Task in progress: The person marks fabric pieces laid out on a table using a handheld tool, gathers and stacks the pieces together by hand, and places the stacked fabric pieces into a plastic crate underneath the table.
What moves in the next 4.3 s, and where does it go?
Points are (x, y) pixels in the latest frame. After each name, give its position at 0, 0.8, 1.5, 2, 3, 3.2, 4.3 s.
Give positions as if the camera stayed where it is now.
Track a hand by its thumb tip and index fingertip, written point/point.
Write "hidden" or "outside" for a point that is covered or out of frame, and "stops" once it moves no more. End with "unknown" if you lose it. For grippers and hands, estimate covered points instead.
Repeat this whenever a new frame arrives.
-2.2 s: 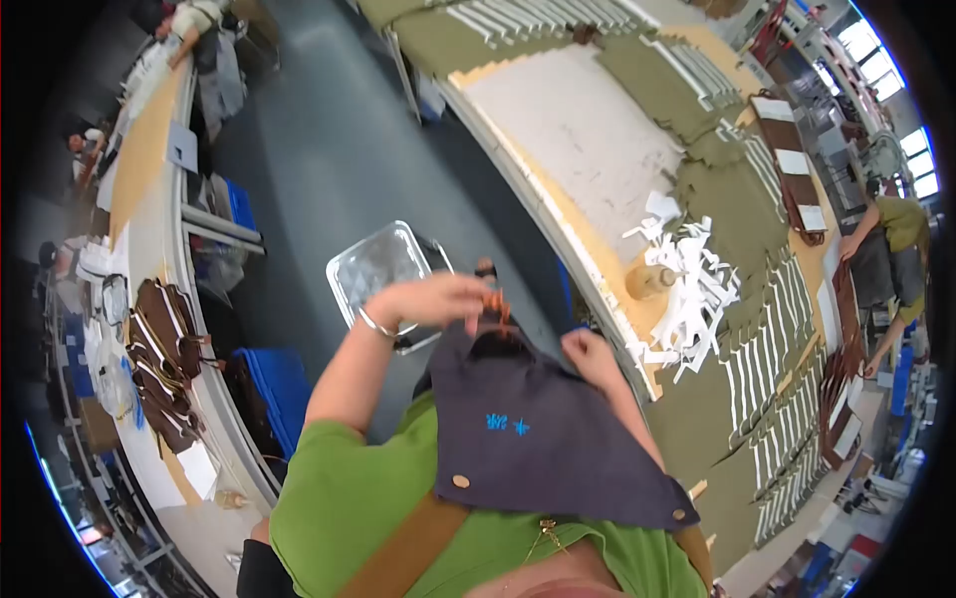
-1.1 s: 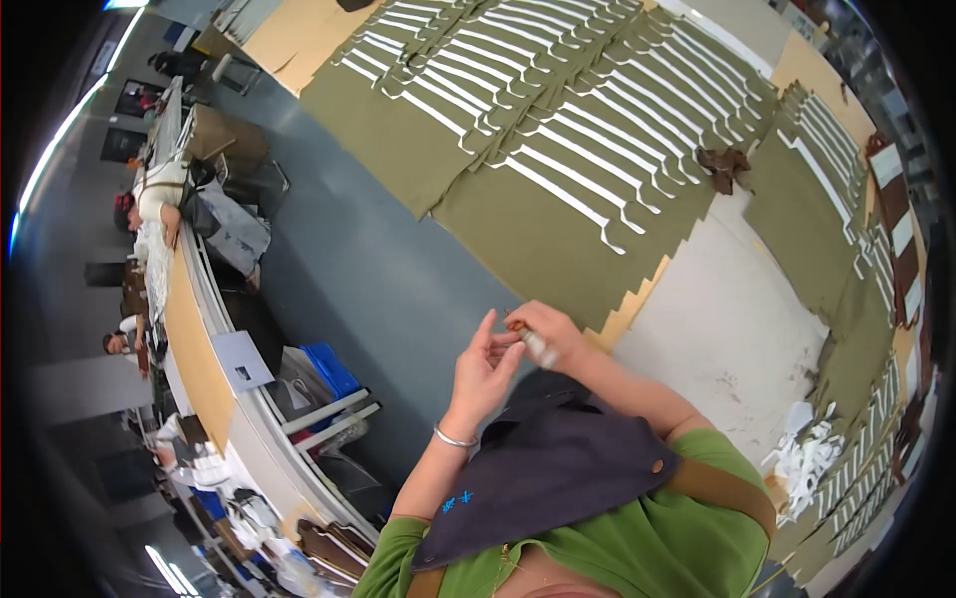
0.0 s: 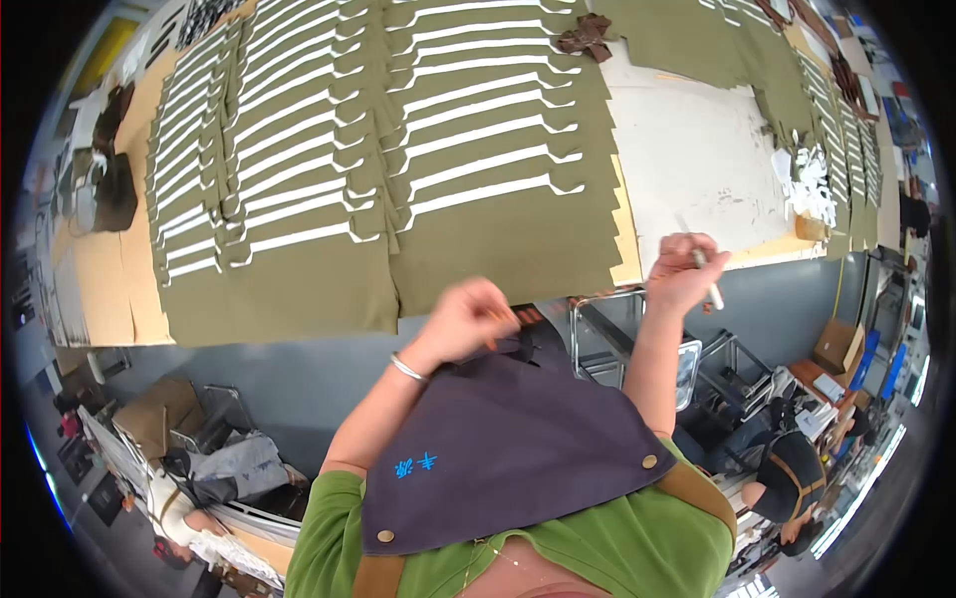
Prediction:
white-handled awl with braided cord: (707, 277) (581, 236) (584, 241) (572, 208) (577, 166) (572, 171) (587, 136)
left hand: (512, 326)/(503, 317) (536, 214)/(553, 186) (540, 211)/(557, 184) (533, 183)/(551, 155) (526, 152)/(547, 123) (530, 153)/(546, 123) (528, 119)/(547, 95)
right hand: (723, 248)/(692, 241) (562, 212)/(565, 201) (562, 222)/(562, 211) (557, 187)/(557, 175) (562, 151)/(561, 136) (558, 158)/(556, 145) (571, 121)/(569, 107)

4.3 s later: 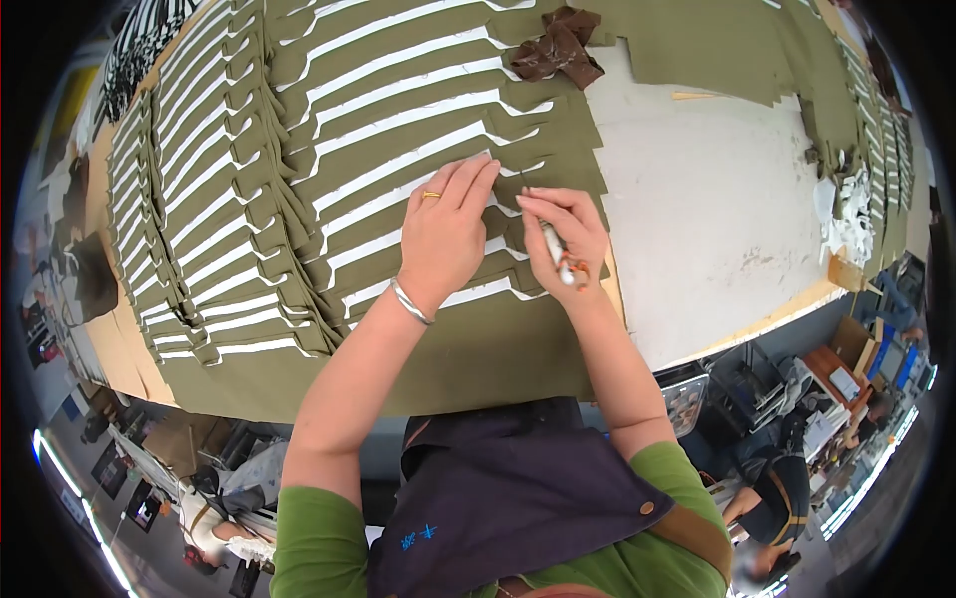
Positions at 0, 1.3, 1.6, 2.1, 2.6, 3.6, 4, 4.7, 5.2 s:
white-handled awl with braided cord: (553, 244) (541, 205) (543, 203) (551, 204) (583, 187) (597, 101) (536, 141) (546, 96) (538, 103)
crumpled brown cloth: (557, 48) (557, 48) (557, 48) (557, 48) (557, 48) (604, 28) (603, 15) stops
left hand: (469, 212)/(493, 171) (469, 187)/(489, 137) (469, 185)/(489, 135) (472, 179)/(502, 130) (458, 158)/(476, 116) (472, 116)/(499, 69) (480, 107)/(501, 66) (460, 82)/(484, 33) (471, 75)/(493, 31)
right hand: (531, 214)/(524, 199) (517, 182)/(511, 168) (520, 183)/(511, 168) (525, 182)/(519, 172) (545, 156)/(543, 146) (560, 78)/(556, 64) (521, 121)/(511, 105) (521, 82)/(511, 64) (515, 83)/(504, 72)

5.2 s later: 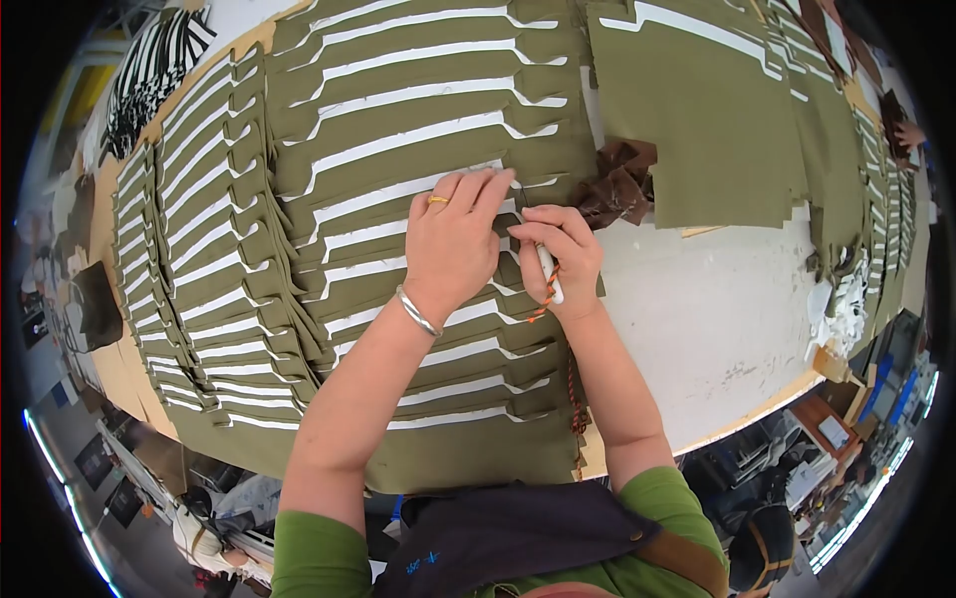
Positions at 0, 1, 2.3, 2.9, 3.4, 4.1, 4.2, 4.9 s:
white-handled awl with braided cord: (547, 265) (539, 213) (548, 170) (569, 128) (545, 112) (551, 115) (549, 113) (532, 71)
left hand: (482, 224)/(509, 176) (473, 170)/(503, 129) (482, 137)/(510, 95) (483, 91)/(505, 49) (488, 95)/(511, 59) (482, 94)/(514, 56) (487, 96)/(512, 67) (483, 51)/(507, 21)
right hand: (527, 236)/(516, 229) (520, 188)/(509, 169) (528, 148)/(519, 131) (537, 98)/(532, 84) (527, 91)/(519, 76) (535, 93)/(528, 83) (535, 94)/(527, 84) (517, 54)/(506, 42)

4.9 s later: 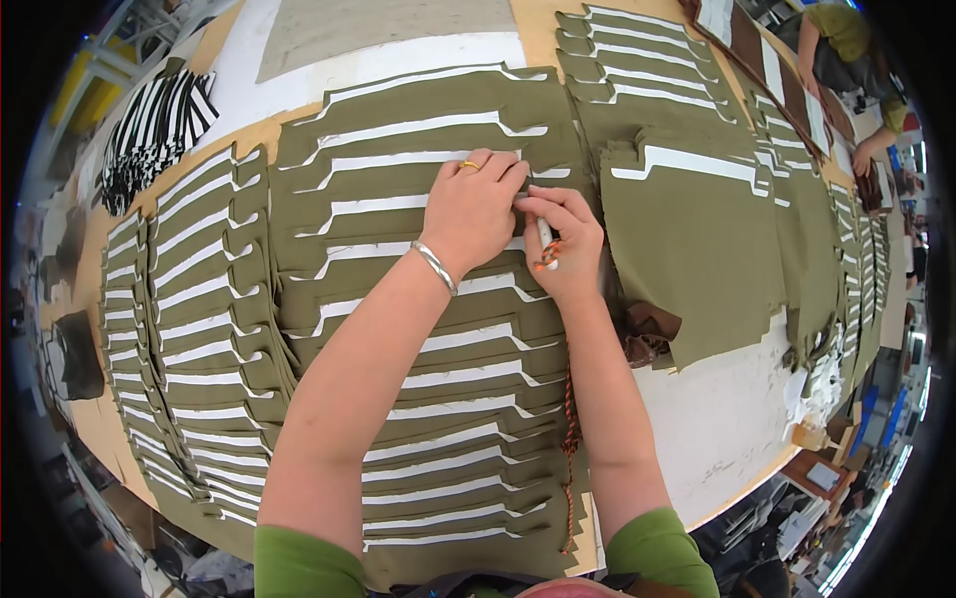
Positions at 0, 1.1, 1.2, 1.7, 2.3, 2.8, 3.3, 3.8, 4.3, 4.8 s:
white-handled awl with braided cord: (545, 235) (529, 183) (538, 181) (535, 186) (475, 151) (356, 157) (367, 155) (356, 167) (383, 177) (379, 207)
left hand: (496, 203)/(523, 170) (474, 169)/(497, 136) (473, 168)/(496, 135) (478, 164)/(500, 131) (301, 194)/(304, 164) (306, 197)/(301, 167) (307, 199)/(298, 165) (299, 205)/(302, 175) (303, 224)/(309, 193) (286, 236)/(286, 203)
right hand: (531, 213)/(522, 201) (510, 165)/(505, 151) (514, 164)/(508, 153) (521, 168)/(512, 161) (431, 139)/(424, 130) (325, 163)/(321, 160) (338, 153)/(333, 154) (330, 166)/(325, 162) (350, 177)/(345, 176) (343, 205)/(338, 207)

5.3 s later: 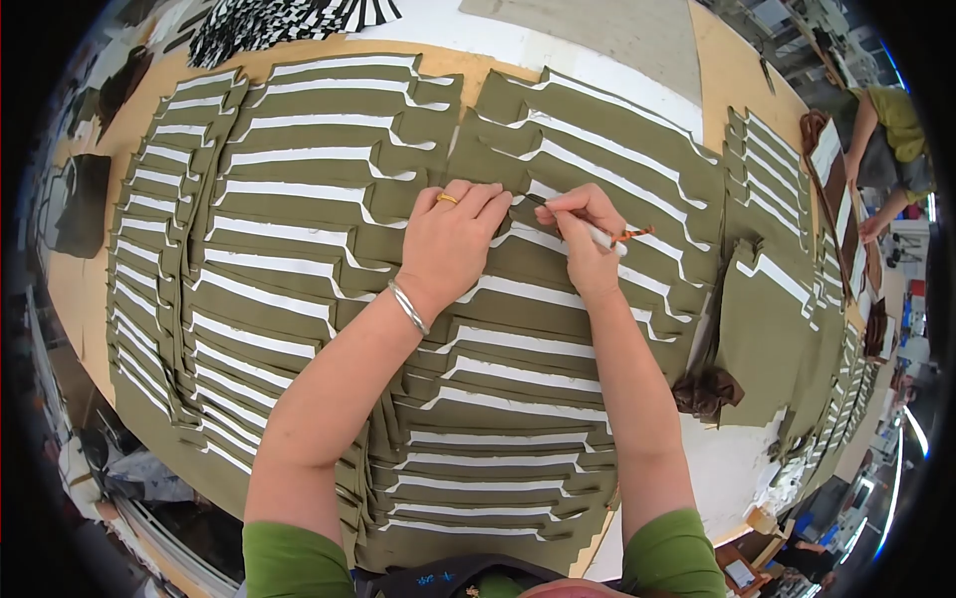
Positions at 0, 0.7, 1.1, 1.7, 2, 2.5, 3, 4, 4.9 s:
white-handled awl with braided cord: (595, 233) (561, 282) (574, 284) (530, 338) (542, 336) (513, 384) (520, 413) (500, 440) (469, 487)
left hand: (480, 220)/(505, 197) (464, 268)/(481, 239) (461, 268)/(483, 235) (426, 327)/(454, 294) (426, 328)/(454, 293) (410, 380)/(432, 348) (399, 401)/(420, 369) (398, 437)/(417, 409) (378, 473)/(385, 457)
right hand: (559, 214)/(553, 215) (532, 262)/(522, 265) (539, 262)/(531, 263) (502, 323)/(494, 328) (509, 315)/(499, 317) (481, 366)/(473, 369) (486, 393)/(476, 396) (471, 423)/(462, 430) (435, 467)/(426, 472)

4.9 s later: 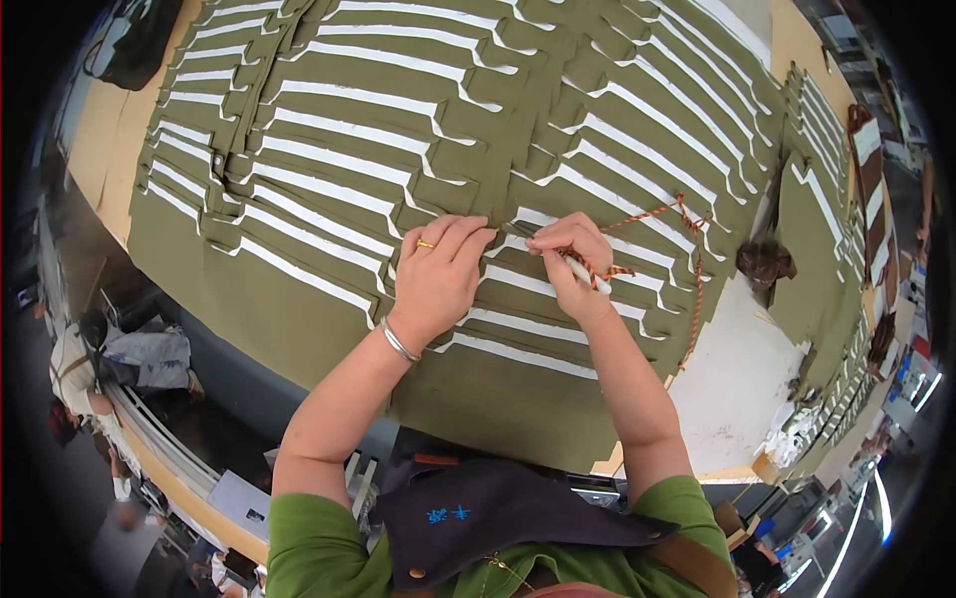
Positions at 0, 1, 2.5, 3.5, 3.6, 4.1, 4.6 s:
white-handled awl with braided cord: (580, 271) (563, 290) (521, 356) (749, 416) (816, 491) (711, 398) (711, 406)
olive fabric pieces with white strips: (505, 396) (505, 396) (505, 396) (505, 396) (505, 396) (505, 396) (527, 398)
left hand: (471, 255)/(490, 226) (453, 296)/(480, 265) (430, 357)/(446, 331) (419, 380)/(445, 350) (420, 381)/(448, 352) (506, 377)/(522, 355) (526, 366)/(541, 345)
right hand: (543, 248)/(537, 245) (529, 271)/(522, 271) (498, 341)/(487, 344) (758, 383)/(764, 374) (825, 457)/(826, 455) (710, 396)/(728, 390) (587, 379)/(584, 369)

